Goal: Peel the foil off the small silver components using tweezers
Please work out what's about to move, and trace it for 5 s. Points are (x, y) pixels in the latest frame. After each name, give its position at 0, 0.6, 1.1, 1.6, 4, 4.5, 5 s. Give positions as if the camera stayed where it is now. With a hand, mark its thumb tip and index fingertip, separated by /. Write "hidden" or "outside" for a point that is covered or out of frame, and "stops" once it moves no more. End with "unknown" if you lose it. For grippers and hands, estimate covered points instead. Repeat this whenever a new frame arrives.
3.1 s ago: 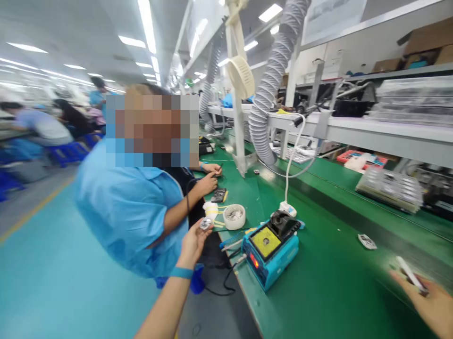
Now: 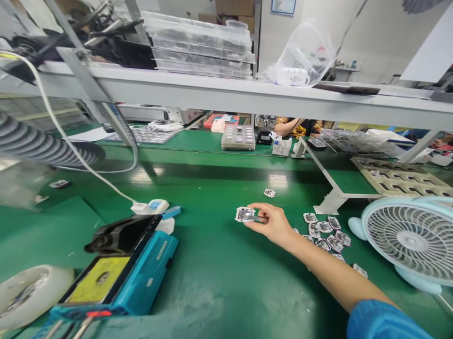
metal tweezers: (258, 219) (271, 229) (273, 246) (266, 193) hidden (302, 235) (300, 245)
small silver component: hidden hidden hidden (116, 298) (240, 193) stops
small silver component: (245, 215) (256, 222) (263, 249) (264, 249) (264, 249) hidden hidden
small silver component: (270, 192) (270, 192) (270, 192) (262, 195) (275, 228) (278, 240) (277, 237)
right hand: (247, 223)/(246, 209) (260, 232)/(258, 217) (268, 258)/(262, 244) (261, 195)/(270, 186) unknown

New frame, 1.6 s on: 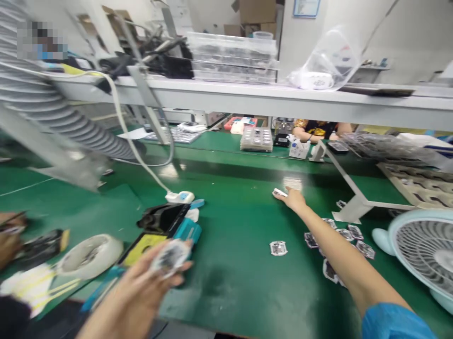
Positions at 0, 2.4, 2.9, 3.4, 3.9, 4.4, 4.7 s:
metal tweezers: (282, 193) hidden (319, 237) (316, 247) (318, 243) (315, 252) (317, 237)
small silver component: (170, 258) (261, 189) stops
small silver component: (278, 195) (290, 227) (294, 238) (294, 234) (298, 239) stops
left hand: (161, 260)/(174, 244) (291, 233)/(285, 223) (291, 244)/(288, 235) (295, 250)/(292, 235) (295, 249)/(296, 240) (295, 254)/(297, 245) (291, 242)/(295, 240)

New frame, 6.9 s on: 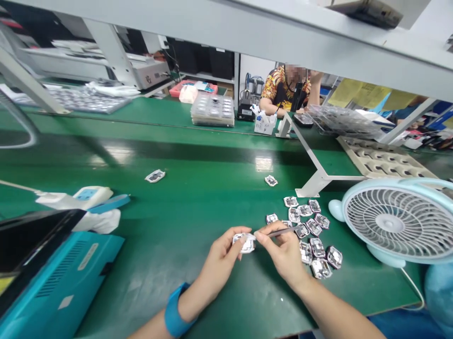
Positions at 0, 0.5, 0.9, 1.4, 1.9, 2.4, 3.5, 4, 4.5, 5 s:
metal tweezers: (276, 233) (278, 230) (278, 229) (273, 237) (276, 237) (277, 228) (276, 228) (277, 228) (277, 232) (277, 244)
left hand: (249, 236)/(251, 233) (245, 233)/(253, 231) (249, 237)/(255, 235) (246, 233)/(256, 234) (250, 237)/(257, 234) (249, 239)/(256, 233) (251, 247)/(258, 234) (250, 245)/(257, 235) (246, 233)/(253, 236) (250, 235)/(251, 239)
right hand: (257, 234)/(260, 237) (258, 234)/(262, 234) (260, 232)/(264, 232) (257, 239)/(261, 242) (257, 238)/(260, 239) (259, 232)/(263, 232) (260, 231)/(264, 231) (259, 232)/(263, 233) (260, 235)/(263, 233) (257, 246)/(260, 247)

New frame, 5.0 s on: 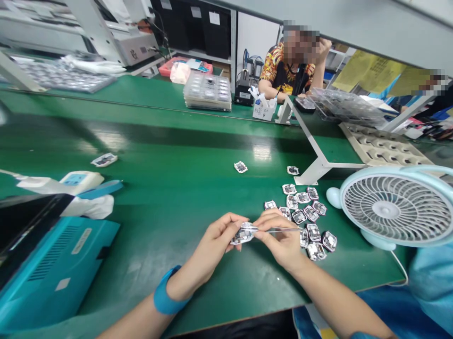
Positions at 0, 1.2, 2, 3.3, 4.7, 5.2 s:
metal tweezers: (275, 230) (274, 223) (273, 225) (276, 226) (277, 228) (278, 220)
small silver component: (243, 234) (246, 234) (239, 233) (252, 230) hidden (179, 162)
small silver component: (241, 167) (241, 167) (241, 167) (241, 167) (211, 165) (228, 184)
left hand: (247, 221)/(249, 225) (249, 222)/(248, 230) (247, 221)/(244, 230) (247, 221)/(249, 223) (216, 170)/(206, 159) (234, 188)/(225, 174)
right hand: (254, 232)/(257, 232) (255, 227)/(256, 227) (255, 226)/(256, 226) (256, 227)/(257, 227) (260, 229)/(262, 227) (266, 221)/(266, 220)

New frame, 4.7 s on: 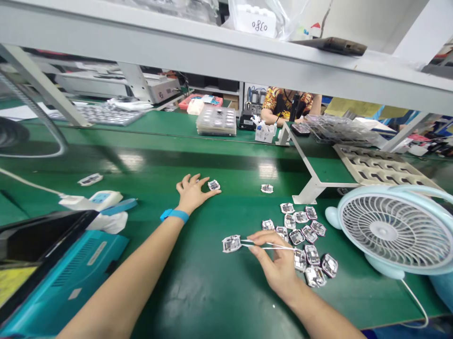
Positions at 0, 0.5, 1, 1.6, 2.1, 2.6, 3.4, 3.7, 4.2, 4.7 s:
metal tweezers: (268, 246) (269, 238) (268, 235) (267, 243) (266, 242) (266, 241) (267, 231) stops
small silver component: (214, 186) (226, 203) (240, 241) stops
left hand: (218, 189)/(210, 180) (232, 206)/(226, 193) (245, 246)/(248, 231) (249, 250)/(253, 237) (247, 251)/(251, 236) (245, 244)/(250, 236) (247, 244)/(251, 237) (247, 245)/(251, 237) stops
right hand: (252, 246)/(254, 245) (258, 239)/(258, 238) (256, 236)/(257, 236) (247, 243)/(248, 245) (249, 242)/(250, 245) (250, 241)/(251, 242) (254, 230)/(257, 233) stops

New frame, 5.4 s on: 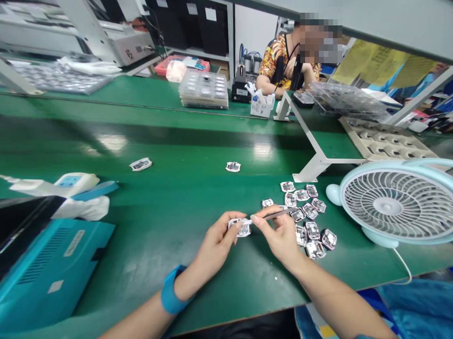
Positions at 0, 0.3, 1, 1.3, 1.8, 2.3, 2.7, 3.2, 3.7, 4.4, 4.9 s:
metal tweezers: (272, 216) (271, 217) (270, 214) (271, 213) (271, 212) (271, 212) (270, 214) (273, 215) (269, 215) (274, 231) (270, 222)
left hand: (245, 221)/(246, 219) (244, 219)/(246, 220) (241, 219)/(248, 218) (243, 223)/(250, 219) (247, 228)/(251, 219) (248, 227)/(250, 217) (247, 228)/(250, 217) (240, 219)/(246, 218) (241, 217)/(245, 224) (242, 219)/(242, 226) (243, 221)/(243, 229)
right hand: (255, 217)/(255, 219) (254, 217)/(254, 220) (254, 215)/(256, 217) (254, 214)/(256, 215) (255, 214)/(257, 216) (255, 214)/(258, 216) (254, 215)/(257, 217) (255, 216)/(256, 216) (253, 217)/(255, 218) (250, 230)/(251, 233) (253, 225)/(254, 226)

